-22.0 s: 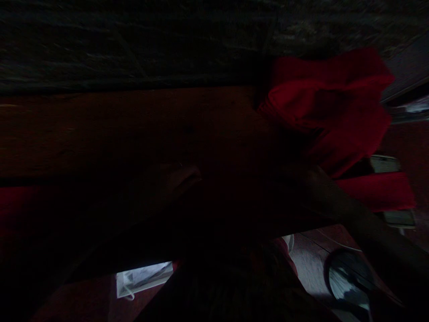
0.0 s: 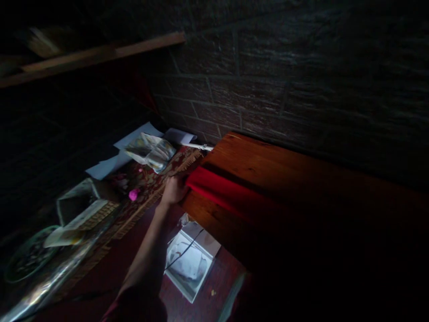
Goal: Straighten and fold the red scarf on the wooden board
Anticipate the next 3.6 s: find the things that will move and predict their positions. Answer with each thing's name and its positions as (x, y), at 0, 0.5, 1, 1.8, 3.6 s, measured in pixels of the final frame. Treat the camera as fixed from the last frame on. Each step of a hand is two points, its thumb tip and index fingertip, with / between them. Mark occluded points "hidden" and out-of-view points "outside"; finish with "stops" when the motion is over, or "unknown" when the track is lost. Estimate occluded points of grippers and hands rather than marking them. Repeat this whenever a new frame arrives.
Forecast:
long red scarf: (251, 206) (239, 196) (224, 192) (219, 191) (220, 188)
left hand: (191, 182)/(194, 175) (191, 178)/(193, 171) (192, 171)/(193, 167) (187, 179)/(187, 173) (178, 174)/(176, 177)

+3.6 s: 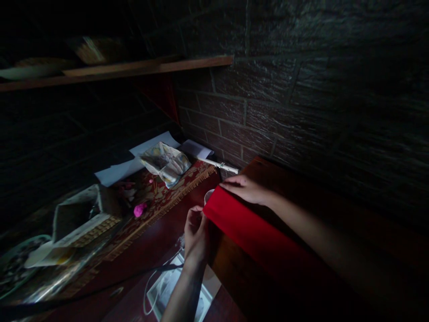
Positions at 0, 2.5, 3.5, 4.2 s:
long red scarf: (261, 240) (258, 242) (264, 239) (268, 234)
left hand: (210, 211)/(204, 211) (209, 203)/(218, 203) (216, 203)/(215, 196) (226, 196)/(224, 199)

